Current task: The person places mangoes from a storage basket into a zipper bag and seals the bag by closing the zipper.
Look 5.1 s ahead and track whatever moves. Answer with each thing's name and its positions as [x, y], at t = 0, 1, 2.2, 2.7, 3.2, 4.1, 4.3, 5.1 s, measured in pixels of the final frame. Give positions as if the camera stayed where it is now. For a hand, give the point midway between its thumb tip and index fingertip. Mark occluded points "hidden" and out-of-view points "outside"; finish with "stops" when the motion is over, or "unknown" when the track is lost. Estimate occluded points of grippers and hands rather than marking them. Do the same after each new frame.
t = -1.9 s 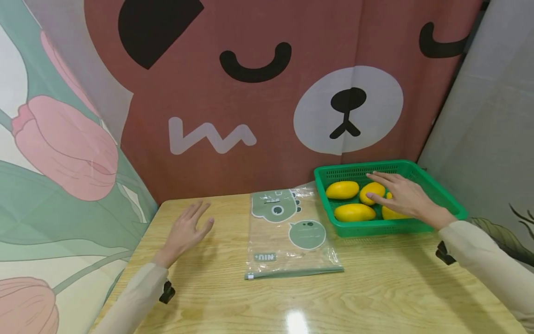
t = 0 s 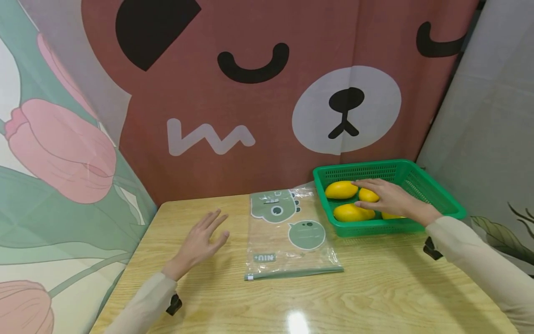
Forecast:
left hand: [230, 225] [239, 235] [252, 245] [258, 258] [263, 266] [268, 283] [268, 282] [268, 275]
right hand: [358, 195] [357, 200] [357, 206] [355, 208] [356, 209] [358, 212] stops

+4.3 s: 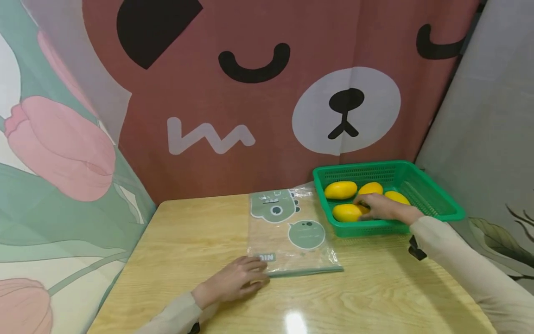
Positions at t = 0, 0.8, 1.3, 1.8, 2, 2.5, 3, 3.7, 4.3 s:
left hand: [267, 282] [267, 275] [267, 273] [266, 261] [265, 258] [266, 250] stops

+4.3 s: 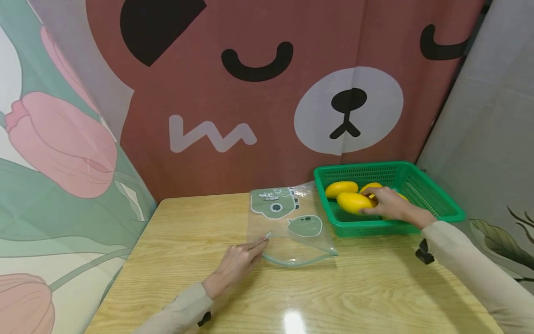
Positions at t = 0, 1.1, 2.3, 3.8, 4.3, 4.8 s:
oblong yellow mango: [355, 204] [355, 200] [353, 200] [340, 209] [335, 217] [332, 220]
right hand: [362, 204] [363, 201] [361, 202] [349, 212] [343, 219] [341, 222]

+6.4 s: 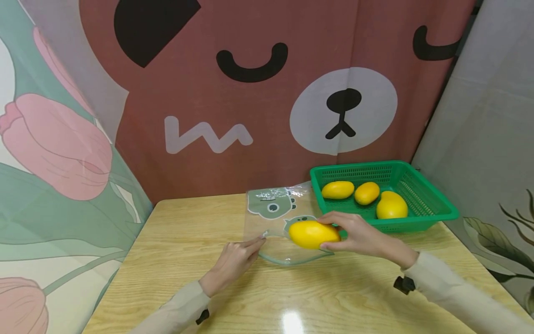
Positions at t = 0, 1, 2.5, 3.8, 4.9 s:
oblong yellow mango: [315, 235] [306, 243] [298, 250] [293, 253] [292, 257]
right hand: [321, 235] [314, 243] [302, 250] [294, 260] [292, 264]

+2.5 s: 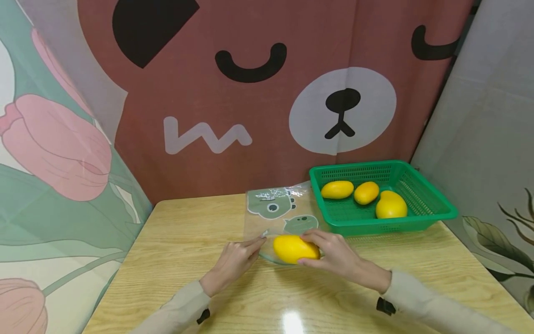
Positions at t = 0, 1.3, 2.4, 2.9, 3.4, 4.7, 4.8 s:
oblong yellow mango: [297, 250] [292, 253] [292, 257] [292, 259] [290, 256] [285, 247] [285, 247]
right hand: [302, 250] [293, 260] [291, 264] [296, 266] [295, 265] [291, 253] [293, 252]

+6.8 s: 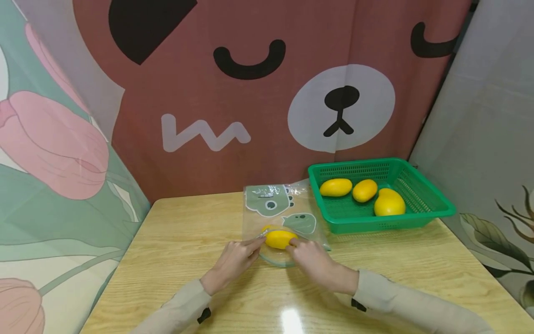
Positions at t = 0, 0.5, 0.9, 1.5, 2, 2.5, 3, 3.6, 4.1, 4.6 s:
right hand: [296, 252] [295, 253] [294, 252] [294, 250] [295, 247] [298, 243] [302, 239] [306, 232] [313, 222] [327, 206]

